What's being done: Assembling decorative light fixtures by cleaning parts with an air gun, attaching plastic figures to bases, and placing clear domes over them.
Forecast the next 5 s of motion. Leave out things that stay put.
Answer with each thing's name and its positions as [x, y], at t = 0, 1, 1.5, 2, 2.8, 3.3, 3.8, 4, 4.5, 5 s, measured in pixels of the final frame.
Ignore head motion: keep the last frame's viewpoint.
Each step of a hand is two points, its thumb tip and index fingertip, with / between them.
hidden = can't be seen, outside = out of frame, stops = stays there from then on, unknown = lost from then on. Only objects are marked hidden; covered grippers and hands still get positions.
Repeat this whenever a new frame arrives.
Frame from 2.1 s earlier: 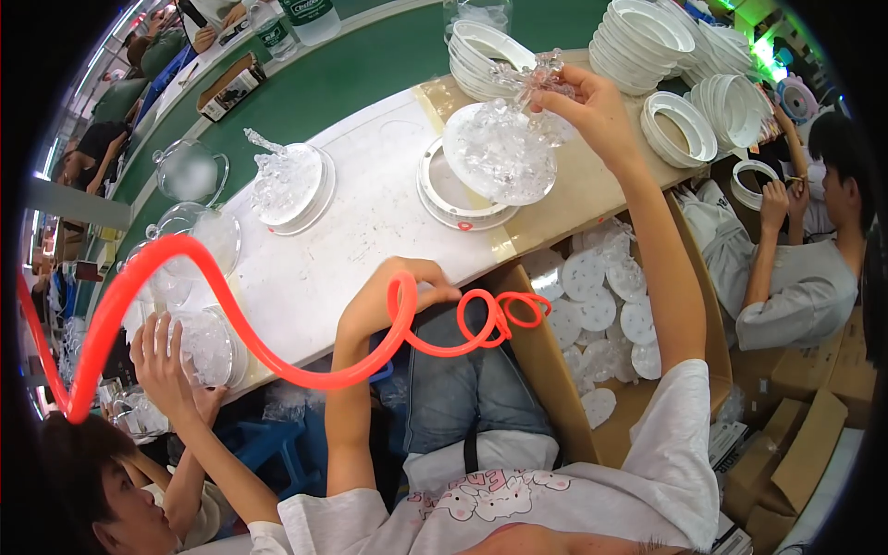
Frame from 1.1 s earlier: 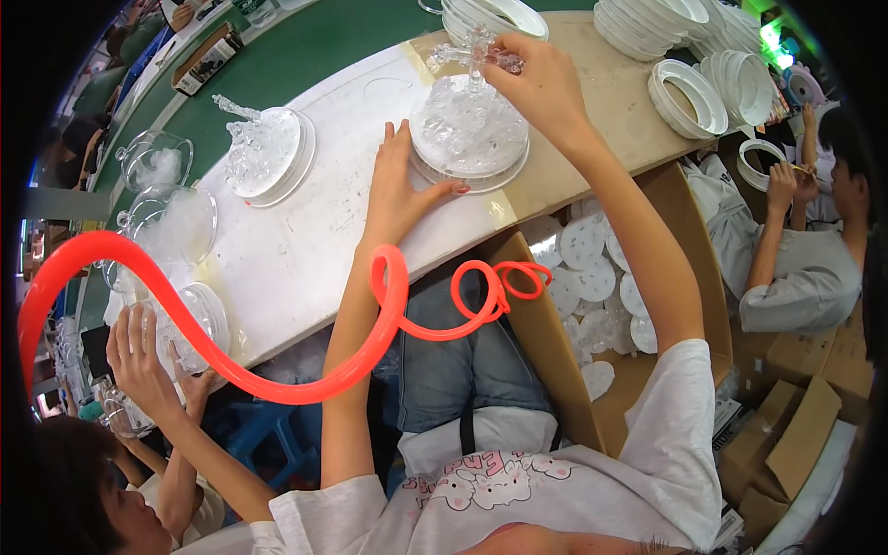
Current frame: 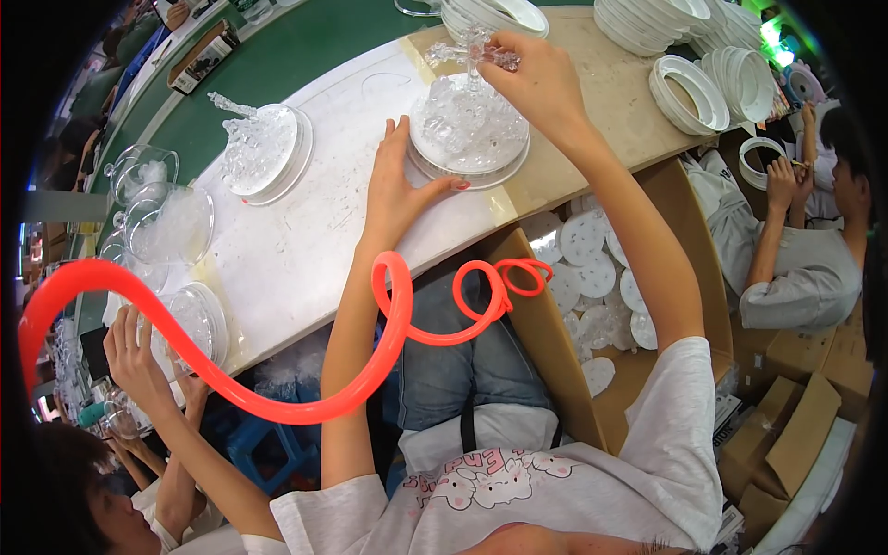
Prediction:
clear plastic cross figure on white disc: [470, 114] [466, 117] [468, 117] [466, 118] [466, 118] [402, 160] [311, 250] [298, 241] stops
white plastic ring base: [469, 140] [466, 142] [467, 142] [465, 144] [468, 144] [408, 183] [324, 252] [313, 245] stops
white plastic ring base: [497, 10] [497, 10] [497, 10] [497, 10] [497, 10] [497, 10] [497, 10] [495, 5] [500, 134] [515, 155]
left hand: [461, 187]/[403, 122] [461, 185]/[406, 119] [460, 185]/[408, 118] [456, 183]/[408, 121] [454, 185]/[408, 125] [387, 229]/[346, 177] [318, 304]/[271, 271] [310, 292]/[262, 261] [323, 332]/[295, 316] [409, 328]/[412, 309]
right hand: [483, 64]/[489, 51] [484, 59]/[489, 48] [481, 57]/[486, 50] [484, 59]/[489, 50] [473, 75]/[477, 44] [439, 216]/[451, 120] [445, 75]/[451, 30] [487, 25]/[488, 10] [561, 128]/[542, 122] [600, 243]/[599, 220]

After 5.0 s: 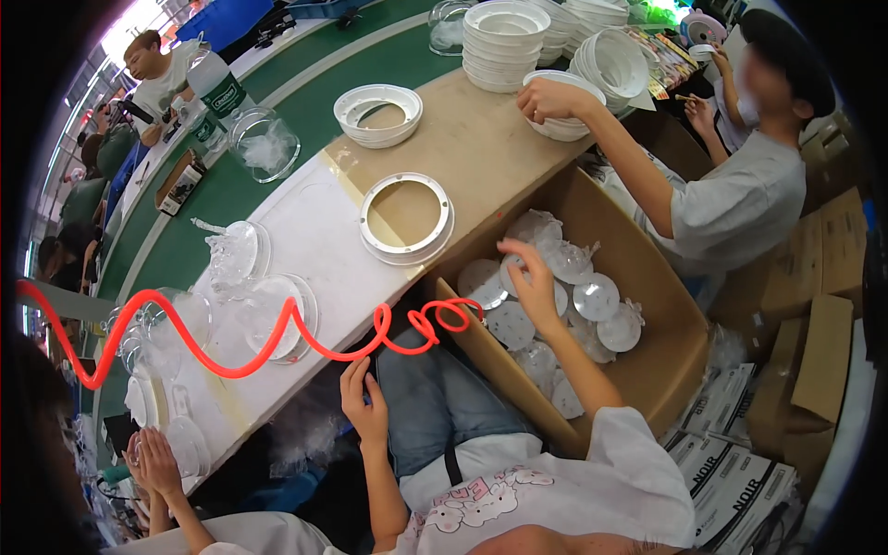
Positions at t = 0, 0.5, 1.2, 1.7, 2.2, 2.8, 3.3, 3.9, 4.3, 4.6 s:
white plastic ring base: [407, 218] [407, 218] [407, 218] [407, 218] [354, 262] [382, 234] stops
white plastic ring base: [379, 121] [379, 121] [402, 132] stops
white plastic ring base: [379, 110] [379, 110] [407, 144] stops
blue air gun with red coiled hose: hidden hidden hidden hidden hidden hidden [487, 337] [508, 367] [550, 369] [567, 369]
left hand: [368, 376]/[366, 360] [364, 359]/[368, 346] [372, 368]/[374, 357] [378, 279]/[369, 262] [392, 284]/[390, 250] [375, 284]/[378, 267] [386, 376]/[411, 385] [500, 337]/[499, 350] [560, 272]/[549, 247] [590, 270]/[579, 251]
right hand: [512, 266]/[503, 248] [425, 175]/[417, 141] [445, 111]/[424, 120] [460, 198]/[455, 186] [429, 259]/[393, 244] [411, 276]/[408, 258] [481, 334]/[479, 331] [506, 373]/[509, 375] [548, 391]/[549, 378] [554, 390]/[554, 377]

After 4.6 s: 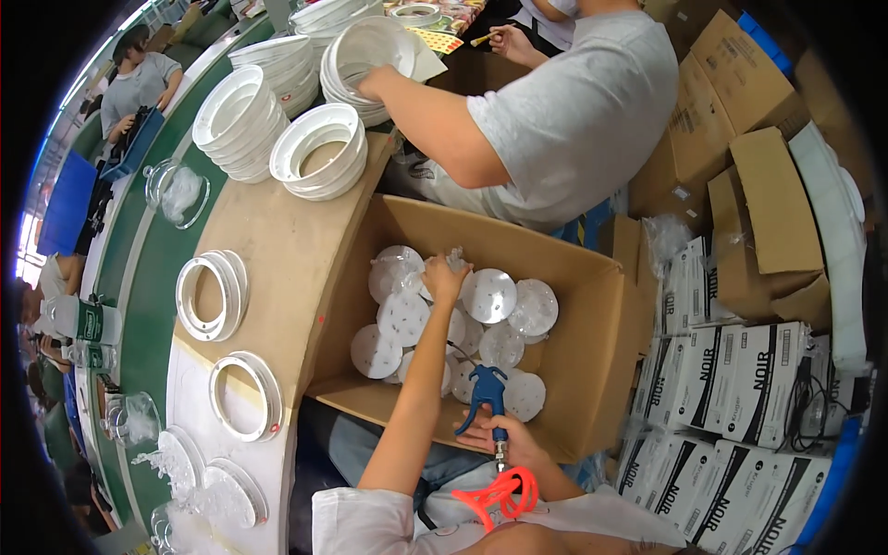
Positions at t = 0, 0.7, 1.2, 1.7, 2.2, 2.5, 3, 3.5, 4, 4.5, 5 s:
blue air gun with red coiled hose: [487, 394] [494, 371] [454, 373] [468, 373] [461, 395] [467, 383] [462, 395] [459, 398] [452, 408] [469, 384] [491, 381]
clear plastic cross figure on white disc: [445, 275] [405, 321] [398, 319] [393, 322] [374, 325] [365, 326] [366, 326] [368, 326] [380, 323] [395, 341] [394, 339]
left hand: [467, 266]/[446, 254] [397, 328]/[398, 320] [396, 332]/[379, 319] [379, 331]/[369, 323] [371, 322]/[363, 316] [360, 321]/[350, 316] [364, 321]/[355, 317] [359, 316]/[350, 313] [359, 318]/[355, 315] [390, 338]/[390, 324] [403, 355]/[414, 339]
right hand: [484, 423]/[479, 408] [502, 404]/[490, 391] [464, 407]/[456, 396] [478, 409]/[471, 398] [483, 423]/[476, 410] [484, 412]/[480, 399] [480, 421]/[477, 411] [480, 422]/[475, 413] [476, 429]/[472, 418] [487, 412]/[487, 402] [505, 410]/[504, 401]

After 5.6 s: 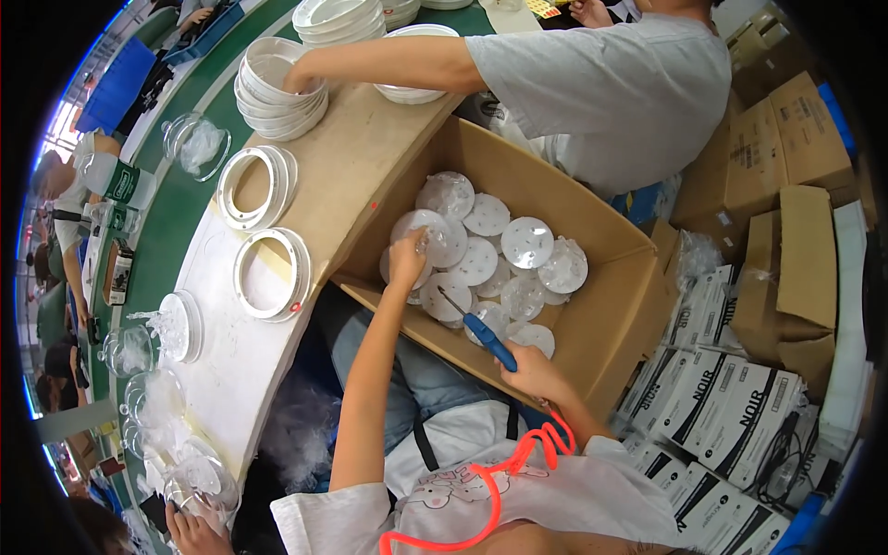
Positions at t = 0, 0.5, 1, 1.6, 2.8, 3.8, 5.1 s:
white plastic ring base: [271, 273] [271, 273] [271, 273] [271, 273] [271, 273] [271, 273] [294, 268]
blue air gun with red coiled hose: [488, 340] [482, 340] [494, 323] [477, 334] [510, 328] [434, 314] hidden
clear plastic cross figure on white disc: [422, 240] [414, 243] [421, 241] [429, 254] [413, 256] [345, 266] [252, 236]
left hand: [428, 238]/[427, 228] [408, 234]/[401, 225] [412, 231]/[403, 223] [427, 251]/[432, 238] [422, 264]/[434, 254] [325, 243]/[319, 230] [284, 324]/[271, 307]
right hand: [503, 366]/[501, 357] [499, 367]/[498, 352] [509, 352]/[511, 339] [498, 360]/[495, 346] [514, 352]/[516, 346] [429, 312]/[445, 299] [237, 209]/[238, 180]

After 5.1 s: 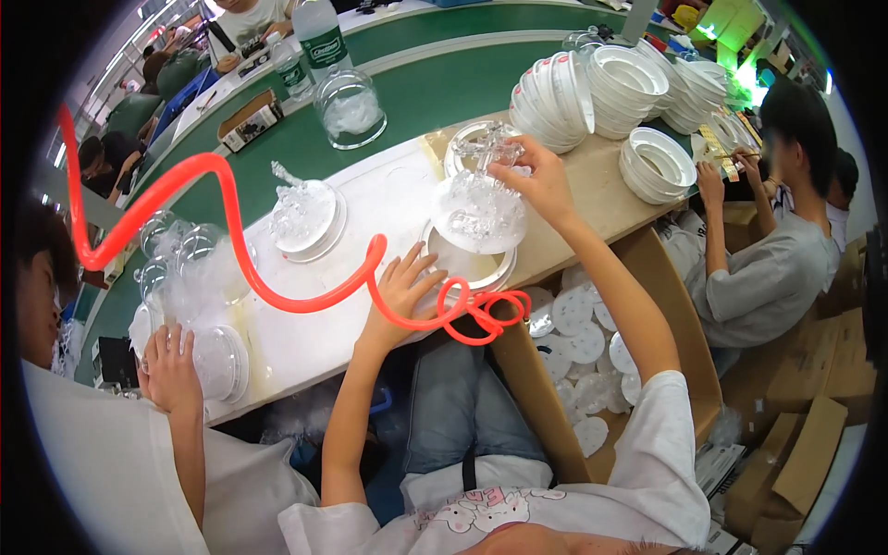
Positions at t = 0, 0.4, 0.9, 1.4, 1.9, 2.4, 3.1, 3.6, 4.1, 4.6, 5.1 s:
white plastic ring base: [469, 254] [421, 264] [427, 258] stops
clear plastic cross figure on white disc: [479, 203] [418, 233] [401, 248] [399, 249] [398, 254] [399, 252] [402, 252] [400, 255] [395, 254] [409, 250] [407, 249]
left hand: [434, 297]/[436, 274] [410, 304]/[367, 243] [426, 298]/[366, 245] stops
right hand: [489, 169]/[498, 146] [429, 194]/[440, 170] [416, 205]/[426, 179] [422, 201]/[433, 180] [423, 205]/[432, 182] [427, 207]/[437, 187] [432, 212]/[446, 189] [433, 222]/[445, 188] [462, 281]/[458, 225] [480, 272]/[483, 224] [466, 272]/[465, 218]

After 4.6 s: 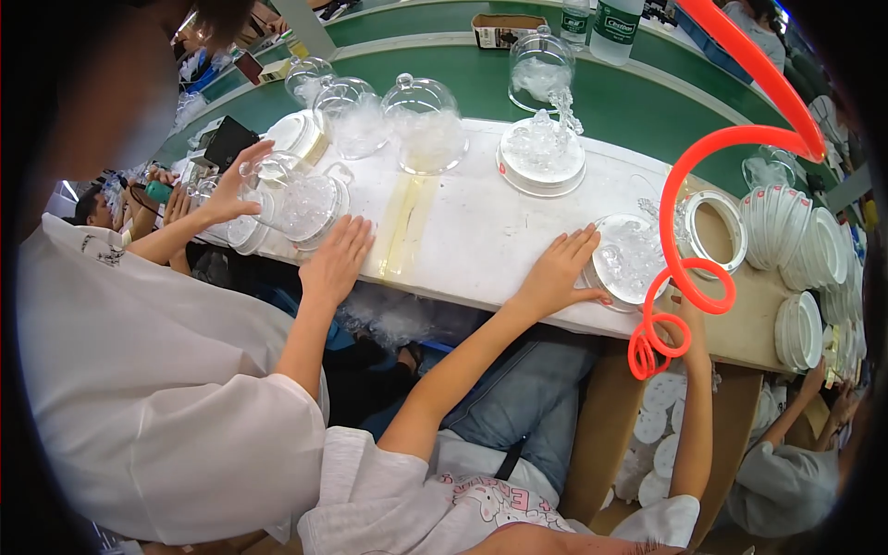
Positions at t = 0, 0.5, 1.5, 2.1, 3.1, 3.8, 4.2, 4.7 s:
white plastic ring base: [627, 265] [628, 265] [629, 266] [628, 266] [538, 257] [488, 228] stops
white plastic ring base: [713, 230] [713, 230] [713, 230] [713, 230] [713, 230] [719, 233] [651, 233] [642, 255]
clear plastic cross figure on white disc: [635, 255] [637, 254] [638, 255] [637, 254] [543, 244] [490, 216] stops
right hand: [648, 311]/[674, 274] [648, 305]/[673, 262] [650, 307]/[673, 265] [649, 308]/[673, 267] [603, 297]/[605, 259] [698, 270]/[709, 250] [626, 290]/[625, 286] [668, 384]/[657, 382]

